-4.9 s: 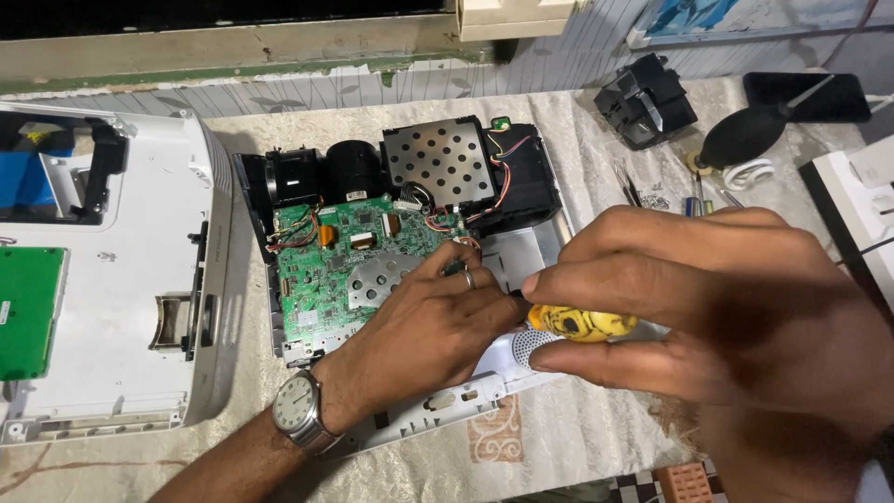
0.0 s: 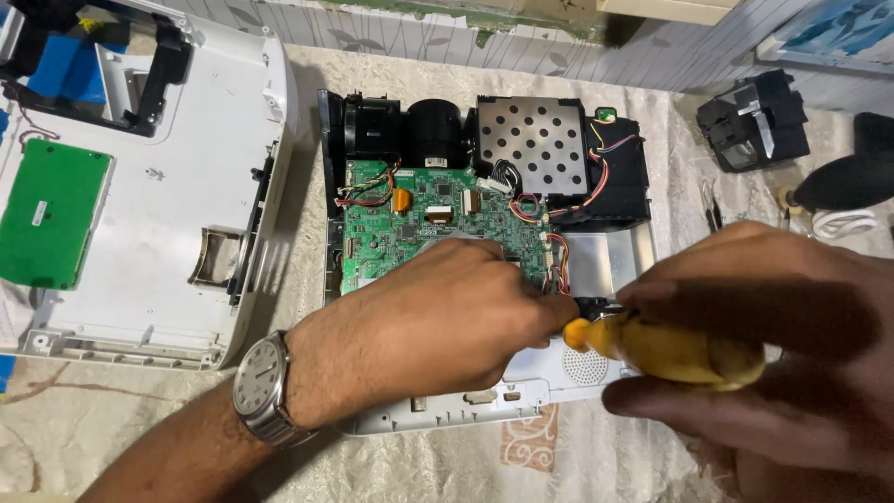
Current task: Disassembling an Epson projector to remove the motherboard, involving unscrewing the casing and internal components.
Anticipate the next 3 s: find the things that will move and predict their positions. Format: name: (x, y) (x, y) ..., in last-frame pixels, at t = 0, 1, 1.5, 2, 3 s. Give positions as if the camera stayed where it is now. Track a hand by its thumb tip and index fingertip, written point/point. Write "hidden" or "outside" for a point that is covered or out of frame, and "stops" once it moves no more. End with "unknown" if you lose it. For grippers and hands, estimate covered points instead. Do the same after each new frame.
yellow-handled screwdriver: (650, 347) (639, 418) (594, 399) (599, 386) (703, 409)
left hand: (493, 328)/(530, 322) (562, 370)/(544, 342) (560, 354)/(565, 311) (563, 359)/(511, 342) (554, 388)/(566, 339)
right hand: (635, 436)/(652, 289) (652, 436)/(597, 323) (589, 380)/(598, 320) (584, 418)/(635, 354) (713, 423)/(782, 297)

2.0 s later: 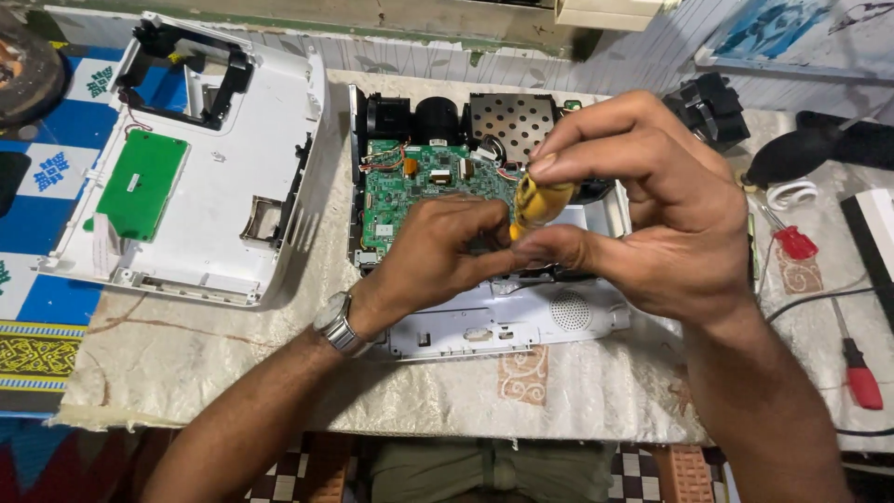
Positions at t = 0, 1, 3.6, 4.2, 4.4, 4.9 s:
yellow-handled screwdriver: (535, 204) (591, 191) hidden hidden (621, 211) (391, 205)
left hand: (534, 262)/(493, 249) (523, 269)/(536, 245) (679, 193)/(682, 195) (577, 199)/(624, 190) (472, 271)/(496, 250) (393, 271)/(401, 251)
right hand: (528, 235)/(553, 173) (599, 202)/(617, 102) unknown

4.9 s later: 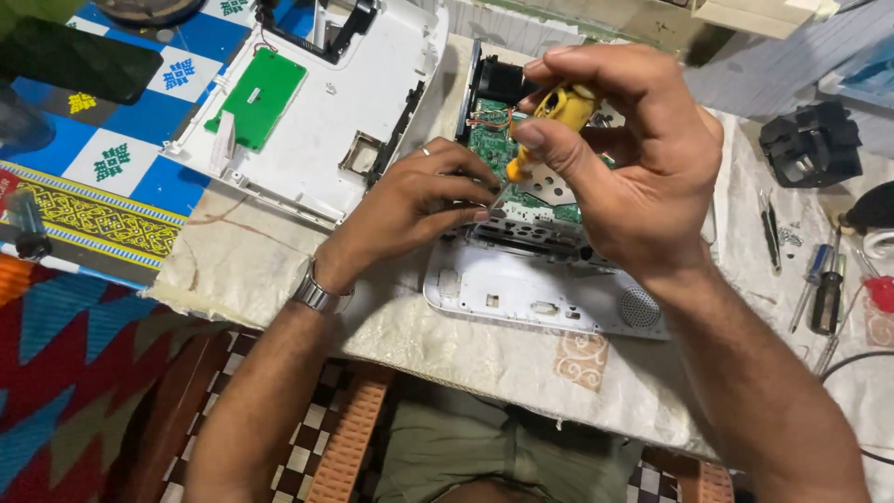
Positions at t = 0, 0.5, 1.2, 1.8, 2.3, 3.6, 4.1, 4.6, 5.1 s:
yellow-handled screwdriver: (545, 133) (535, 130) (531, 131) (557, 141) (528, 137) (645, 179) (603, 187) (598, 189) (586, 181)
left hand: (489, 220)/(498, 204) (483, 221)/(494, 205) (484, 210)/(500, 193) (499, 202)/(480, 200) (492, 218)/(482, 213) (461, 227)/(470, 212) (451, 235)/(449, 228) (452, 242)/(453, 233) (457, 228)/(442, 222)
right hand: (523, 125)/(565, 62) (488, 130)/(533, 67) (511, 138)/(512, 47) (496, 196)/(499, 168) (488, 204)/(489, 161) (562, 219)/(563, 180) (532, 224)/(528, 189) (525, 220)/(525, 188) (519, 218)/(514, 185)

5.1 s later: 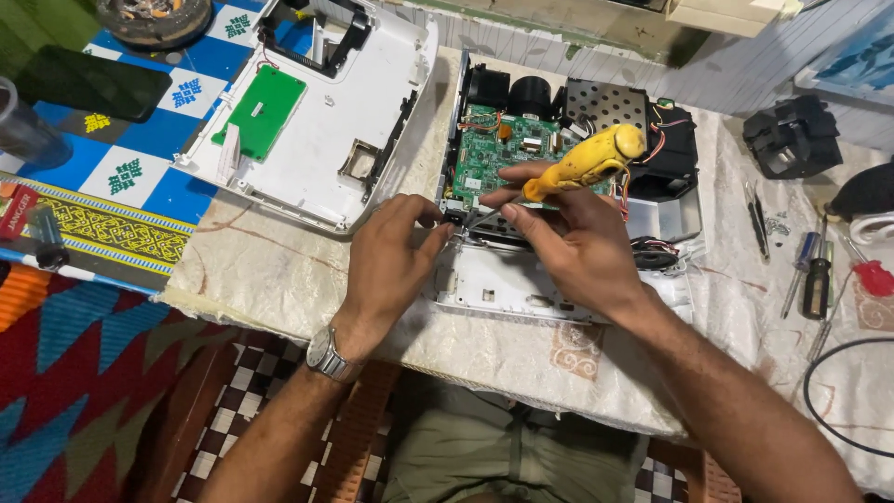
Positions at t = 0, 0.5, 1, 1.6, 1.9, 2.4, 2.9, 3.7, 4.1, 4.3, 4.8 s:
yellow-handled screwdriver: (567, 172) (552, 155) (502, 134) (519, 129) (538, 136) (544, 148) (559, 156) (633, 100) (750, 119) (798, 117) (741, 159)
white rear port panel with speaker grille: (536, 284) (536, 284) (536, 284) (536, 284) (536, 284) (536, 284) (536, 284) (547, 285) (564, 301) (573, 316) (334, 92)
left hand: (451, 226)/(437, 221) (449, 230)/(437, 222) (448, 229)/(437, 221) (449, 234)/(440, 225) (449, 237)/(442, 228) (451, 240)/(449, 234) (457, 240)/(454, 233) (494, 294)/(492, 272) (501, 317)/(521, 315) (481, 327)/(514, 323) (318, 161)/(309, 166)
right hand: (507, 210)/(501, 179) (480, 195)/(468, 181) (463, 201)/(465, 168) (484, 190)/(471, 179) (503, 191)/(479, 175) (507, 198)/(486, 182) (516, 203)/(494, 186) (586, 179)/(577, 159) (677, 184)/(675, 165) (718, 182)/(719, 164) (801, 157)/(794, 135)

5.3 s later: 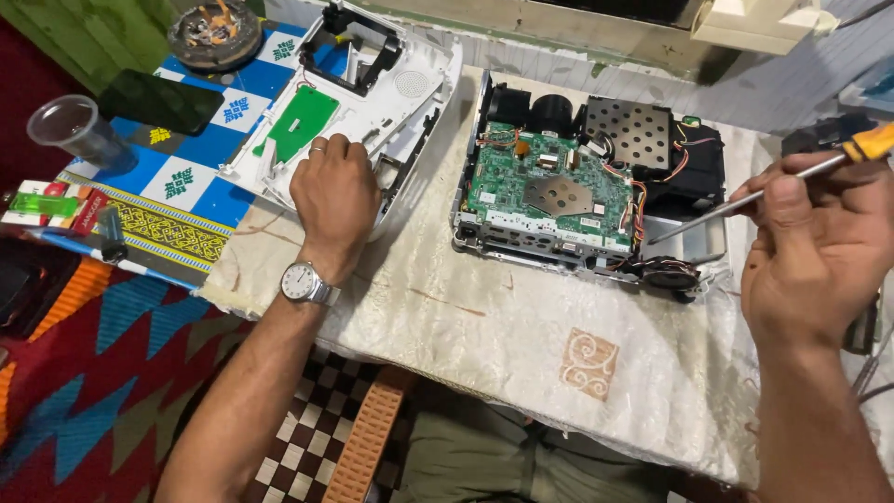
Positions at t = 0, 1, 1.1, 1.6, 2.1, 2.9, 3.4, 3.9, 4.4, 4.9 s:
yellow-handled screwdriver: (824, 165) (519, 298) (516, 298) (509, 302) stops
white rear port panel with speaker grille: (366, 126) (366, 146) stops
left hand: (364, 168)/(355, 171) (450, 222)/(458, 212) (450, 226)/(460, 213) (448, 229)/(459, 212) (446, 232)/(460, 212) (447, 231)/(462, 210) (452, 214)/(468, 201) (537, 141)/(555, 132) (491, 126)/(512, 113) (492, 142)/(517, 124)
right hand: (780, 173)/(800, 167) (555, 314)/(558, 309) (547, 310)/(552, 304) (489, 252)/(488, 249) (483, 253)/(489, 246) (539, 227)/(542, 233) (813, 252)/(824, 253) (798, 199)/(799, 202) (626, 243)/(642, 200) (653, 233)/(644, 212)

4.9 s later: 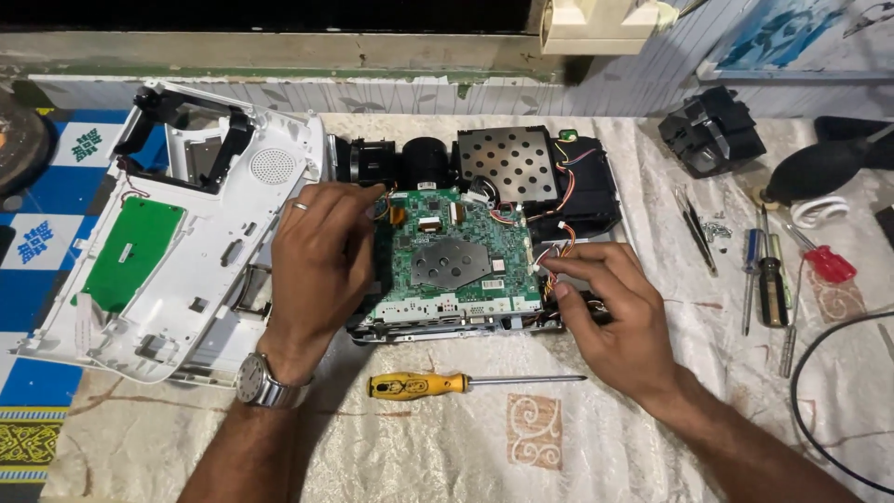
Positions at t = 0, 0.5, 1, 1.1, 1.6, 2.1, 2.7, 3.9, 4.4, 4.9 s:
yellow-handled screwdriver: (447, 383) (447, 383) (447, 383) (447, 383) (444, 381) (496, 281) (484, 47) (484, 47) (467, 52) (476, 45)
left hand: (361, 220)/(382, 196) (310, 204)/(339, 177) (307, 205)/(326, 171) (309, 205)/(329, 171) (315, 203)/(339, 175) (316, 204)/(338, 176) (445, 197)/(450, 168) (458, 172)/(456, 166) (465, 172)/(462, 145) (475, 159)/(464, 161)
right hand: (562, 283)/(547, 262) (546, 290)/(543, 267) (547, 300)/(541, 264) (548, 300)/(541, 266) (499, 394)/(495, 378) (537, 354)/(534, 334) (466, 113)/(475, 85) (456, 83)/(455, 82) (466, 88)/(444, 79) (443, 100)/(450, 66)

